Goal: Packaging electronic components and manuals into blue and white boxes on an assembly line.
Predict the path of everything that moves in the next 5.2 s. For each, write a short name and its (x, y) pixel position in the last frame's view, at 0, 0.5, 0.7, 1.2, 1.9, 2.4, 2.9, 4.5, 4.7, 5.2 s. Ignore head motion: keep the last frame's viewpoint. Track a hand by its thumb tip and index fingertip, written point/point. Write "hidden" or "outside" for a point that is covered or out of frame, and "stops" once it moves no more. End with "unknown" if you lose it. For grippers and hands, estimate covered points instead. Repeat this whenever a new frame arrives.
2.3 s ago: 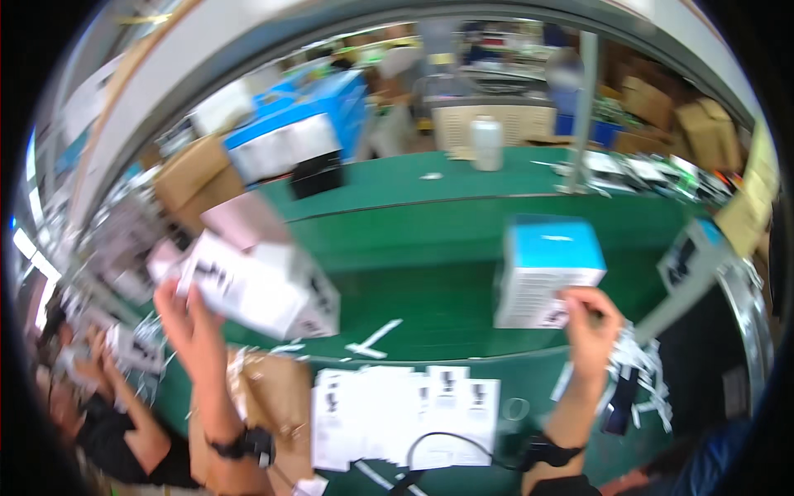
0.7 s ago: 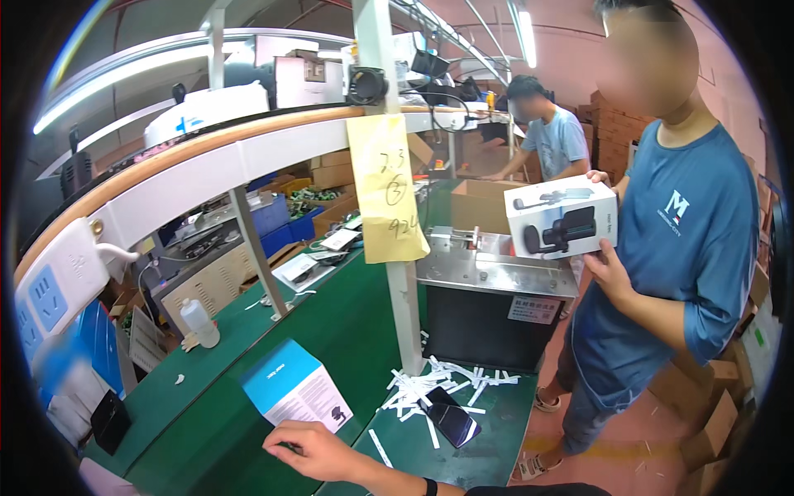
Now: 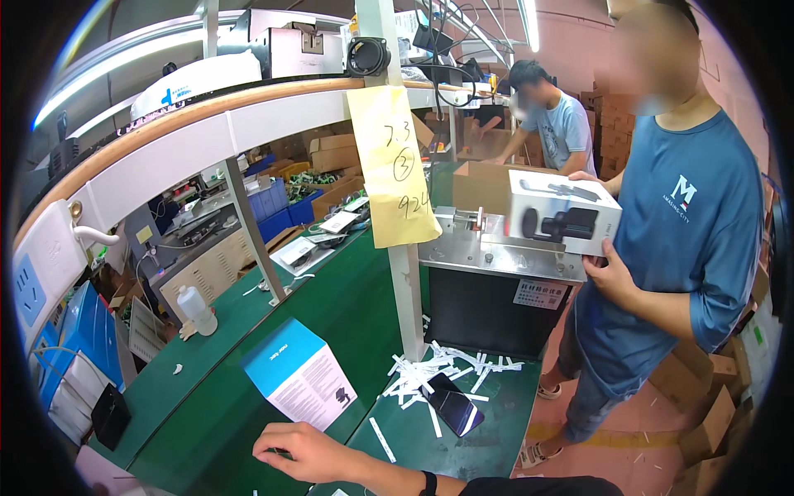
blue and white product box: hidden (109, 467) outside outside outside outside outside (222, 478) (218, 459) (215, 438)
right hand: (268, 458)/(264, 455) (224, 491)/(212, 477) (167, 473)/(157, 438) (192, 462)/(179, 464) outside/(187, 471) (200, 484)/(184, 461) (215, 485)/(200, 475) (338, 474)/(336, 477) (326, 484)/(325, 486) (335, 482)/(336, 484)

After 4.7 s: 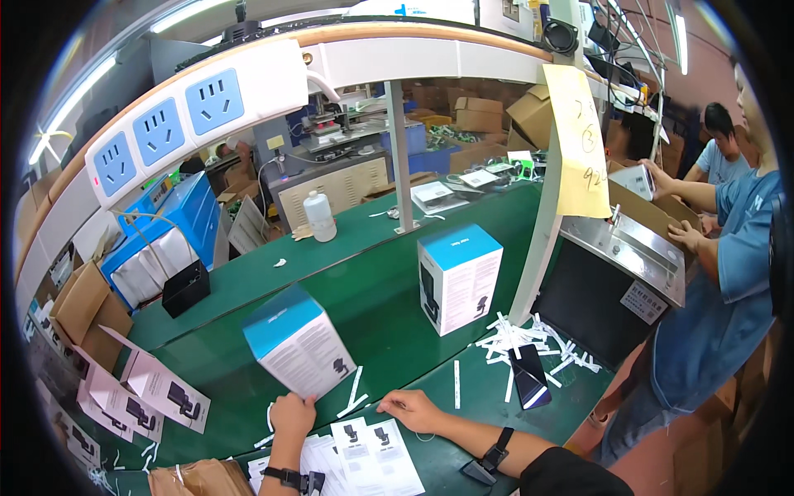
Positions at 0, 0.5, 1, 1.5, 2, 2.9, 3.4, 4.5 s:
blue and white product box: (299, 345) (314, 320) stops
white instruction manual: (355, 449) (355, 449) (355, 449) (355, 449) (355, 449) (312, 439) (315, 436) (307, 437)
white instruction manual: (393, 458) (393, 458) (393, 458) (393, 458) (393, 458) (381, 456) (376, 457) (372, 462)
left hand: (312, 396)/(297, 405) (324, 419)/(289, 399) (353, 476)/(304, 438) (375, 486)/(325, 443) (370, 474)/(307, 439) (324, 464)/(281, 435) (343, 474)/(304, 443) (307, 465)/(282, 446)
right hand: (385, 404)/(382, 406) (394, 406)/(392, 409) (399, 406)/(398, 409) (396, 408)/(398, 410) (399, 426)/(398, 425) (395, 439)/(392, 438) (390, 443)/(387, 440) (392, 451)/(383, 448)

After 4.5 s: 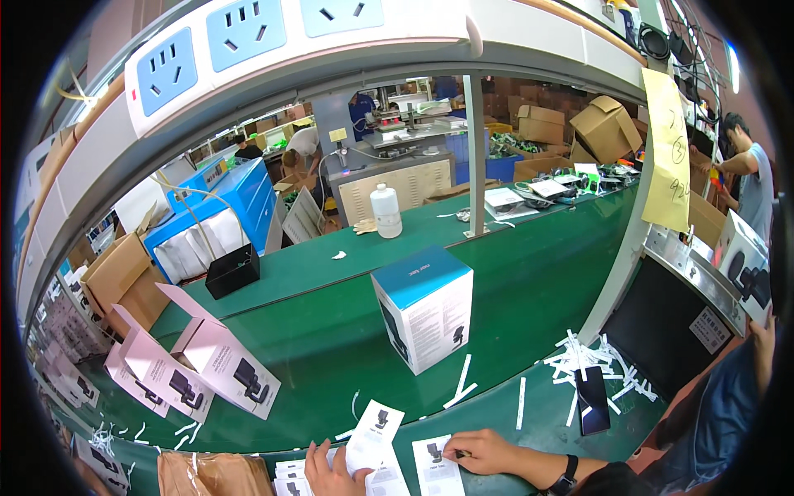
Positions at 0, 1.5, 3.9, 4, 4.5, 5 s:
blue and white product box: (230, 366) (230, 366) (230, 366) (230, 366) (240, 370) (253, 367)
white instruction manual: (372, 439) (326, 448) hidden hidden outside (219, 472)
white instruction manual: (438, 467) (430, 474) outside stops
left hand: (364, 467)/(340, 446) (333, 477)/(336, 453) unknown
right hand: (454, 457)/(446, 454) (448, 463)/(440, 459) (426, 424)/(422, 428) (339, 403)/(340, 394) (215, 343)/(224, 321) (238, 328)/(243, 313)

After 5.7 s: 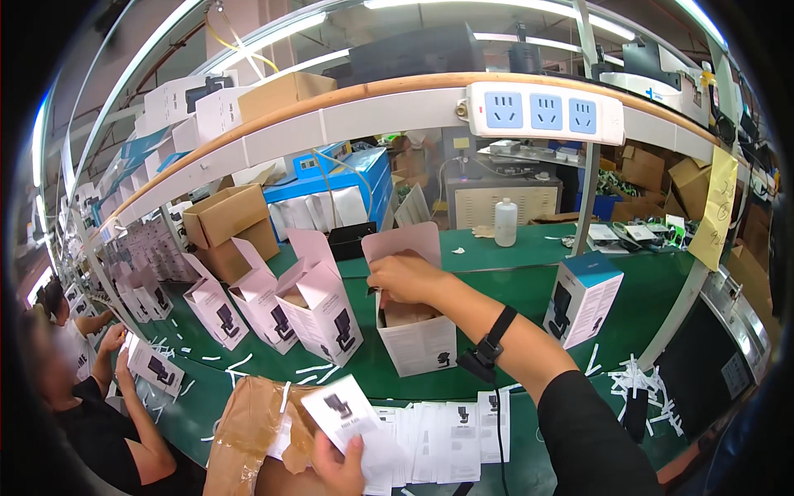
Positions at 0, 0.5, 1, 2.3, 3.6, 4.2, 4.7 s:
blue and white product box: (417, 325) (446, 336) (459, 333) (454, 329) (470, 326) (477, 325) (480, 326)
white instruction manual: (351, 425) (378, 270) (395, 279) hidden hidden hidden hidden
left hand: (358, 435)/(340, 411) (385, 272)/(372, 266) (399, 293)/(377, 271) (446, 285)/(437, 285) (458, 338)/(433, 310) (455, 336)/(456, 321) (460, 353)/(457, 336)
right hand: (387, 290)/(379, 285) (455, 279)/(459, 265) (505, 347)/(513, 334) (473, 333)/(469, 319) (485, 345)/(493, 309) (501, 335)/(498, 319) (501, 355)/(511, 332)

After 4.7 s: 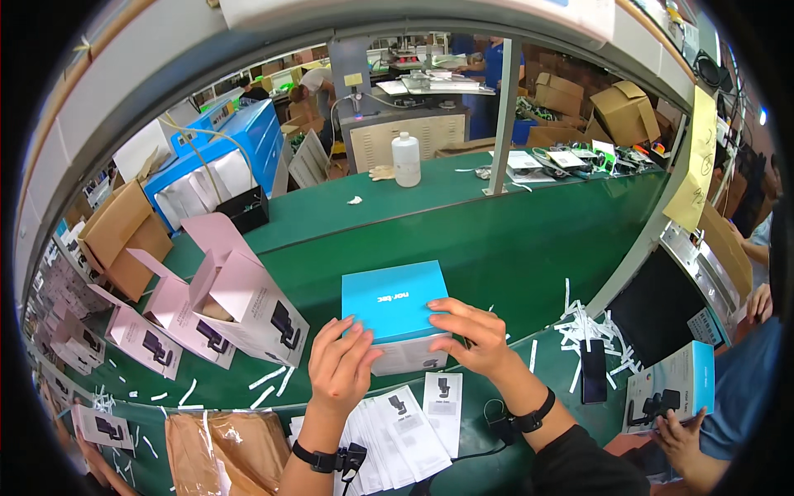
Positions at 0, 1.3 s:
blue and white product box: (396, 316) (428, 309)
left hand: (379, 348)/(370, 334) (377, 321)/(379, 317)
right hand: (428, 345)/(435, 317) (416, 322)/(440, 304)

